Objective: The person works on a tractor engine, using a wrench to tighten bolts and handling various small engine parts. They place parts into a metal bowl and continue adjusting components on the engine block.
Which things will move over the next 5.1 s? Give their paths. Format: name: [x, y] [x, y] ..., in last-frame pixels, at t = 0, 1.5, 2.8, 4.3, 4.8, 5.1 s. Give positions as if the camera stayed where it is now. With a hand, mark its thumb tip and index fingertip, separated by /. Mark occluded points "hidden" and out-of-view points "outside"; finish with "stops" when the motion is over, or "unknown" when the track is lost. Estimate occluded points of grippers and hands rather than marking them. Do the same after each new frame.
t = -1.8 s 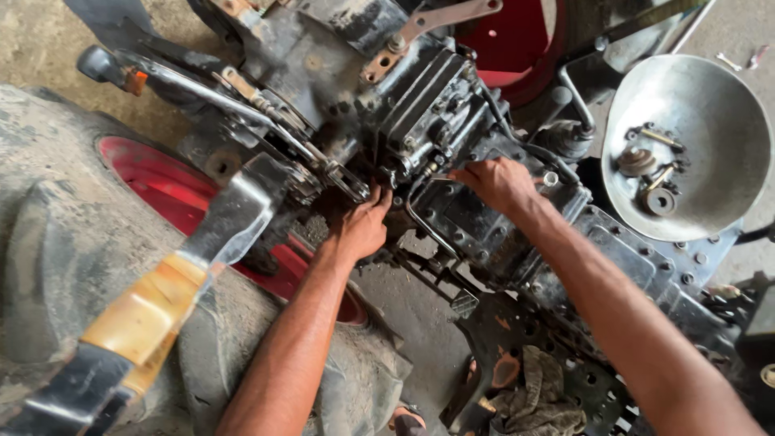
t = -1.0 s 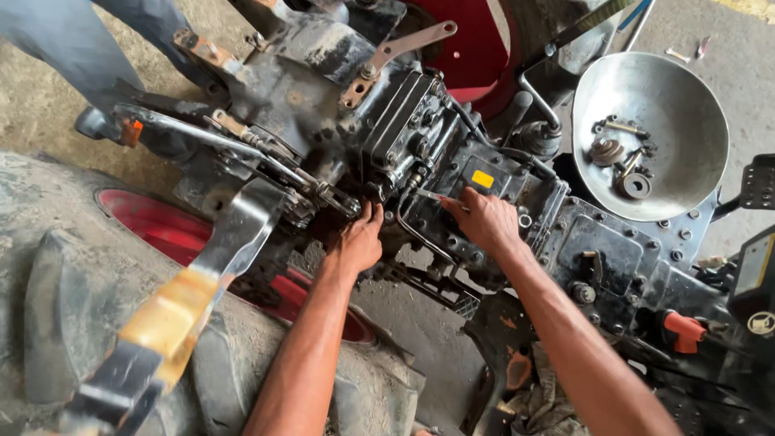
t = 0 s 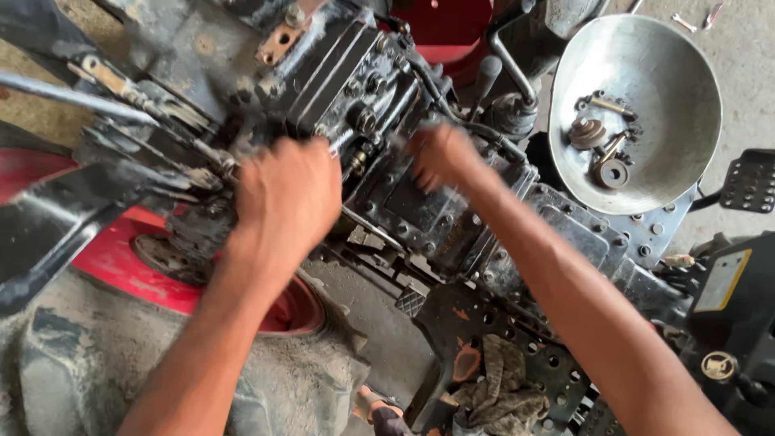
silver combination wrench: [443, 148] [392, 206] [390, 205] [435, 190] [391, 210] [441, 144]
left hand: [319, 159]/[307, 166] [319, 52]/[316, 43] [314, 51]/[314, 56] [315, 60]/[314, 72] stops
right hand: [410, 148]/[403, 150] [391, 161]/[382, 170] [385, 165]/[379, 150] [400, 152]/[394, 154] [389, 167]/[379, 169] [416, 139]/[406, 145]

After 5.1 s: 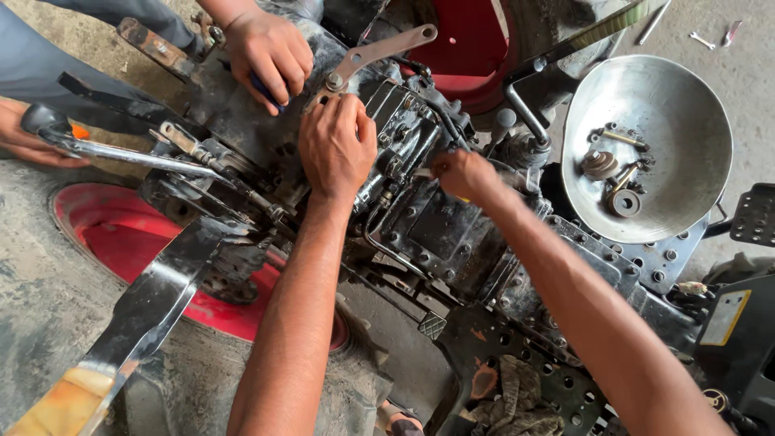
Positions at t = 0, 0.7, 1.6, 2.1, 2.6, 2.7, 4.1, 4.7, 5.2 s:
silver combination wrench: [466, 177] [458, 202] [481, 155] [453, 210] [413, 239] [427, 237] [436, 239] [460, 193] [457, 223]
left hand: [359, 108]/[357, 117] [358, 111]/[355, 121] [361, 113]/[359, 125] [359, 113]/[358, 122] [359, 113]/[356, 123] [360, 113]/[357, 124] [352, 116]/[353, 125] [349, 112]/[347, 117] [350, 115]/[344, 103]
right hand: [442, 171]/[432, 175] [436, 185]/[430, 192] [443, 165]/[434, 166] [429, 185]/[422, 188] [414, 199]/[406, 203] [420, 199]/[414, 203] [419, 197]/[413, 199] [438, 175]/[422, 178] [432, 207]/[428, 227]

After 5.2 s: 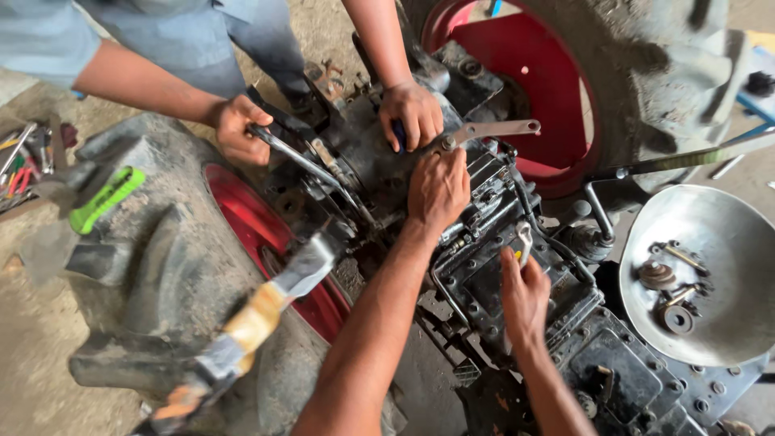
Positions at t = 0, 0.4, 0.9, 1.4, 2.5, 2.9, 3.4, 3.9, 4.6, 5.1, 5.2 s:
silver combination wrench: [522, 266] [314, 160] [323, 210] [403, 304] [493, 401] [487, 376] [479, 359] [482, 359] [467, 360] [456, 354] [457, 354]
bent control lever with black knob: [300, 161] [300, 161] [300, 161] [300, 161] [313, 187] [297, 180] [307, 190] [374, 290] [407, 367] [419, 392] [414, 391]
left hand: [462, 161]/[460, 152] [467, 292]/[464, 284] [411, 316]/[400, 317] [394, 304]/[382, 291] [380, 291]/[377, 261] [376, 295]/[362, 255] [383, 289]/[383, 269] [432, 355]/[433, 350] [443, 381]/[441, 376] [419, 353]/[421, 344] [418, 339]/[417, 339]
right hand: [505, 248]/[494, 264] [313, 162]/[315, 160] [303, 210]/[334, 204] [385, 261]/[384, 261] [476, 375]/[477, 380] [468, 366]/[473, 359] [463, 354]/[471, 349] [459, 353]/[475, 358] [426, 328]/[440, 321] stops

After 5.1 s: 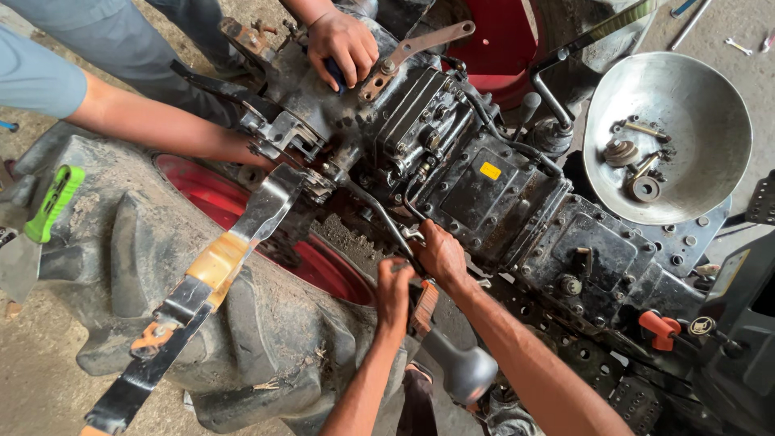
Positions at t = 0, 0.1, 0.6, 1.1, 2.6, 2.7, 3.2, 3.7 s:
silver combination wrench: [443, 257] [444, 256] [457, 243] [483, 264] [562, 319] stops
bent control lever with black knob: [424, 305] [420, 305] [402, 280] [388, 283] [364, 279] [358, 276] [385, 284] [403, 298]
left hand: [411, 267]/[412, 261] [407, 255]/[407, 257] [416, 265]/[407, 225] [404, 223]/[411, 239] [426, 242]/[434, 244] [427, 246]/[434, 246] [432, 256]/[435, 242] [413, 243]/[420, 243]
right hand: [412, 243]/[424, 233] [413, 243]/[424, 232] [416, 230]/[432, 224] [454, 250]/[450, 233] [378, 287]/[361, 254] [372, 283]/[358, 249] [399, 288]/[384, 258] [422, 300]/[407, 270]

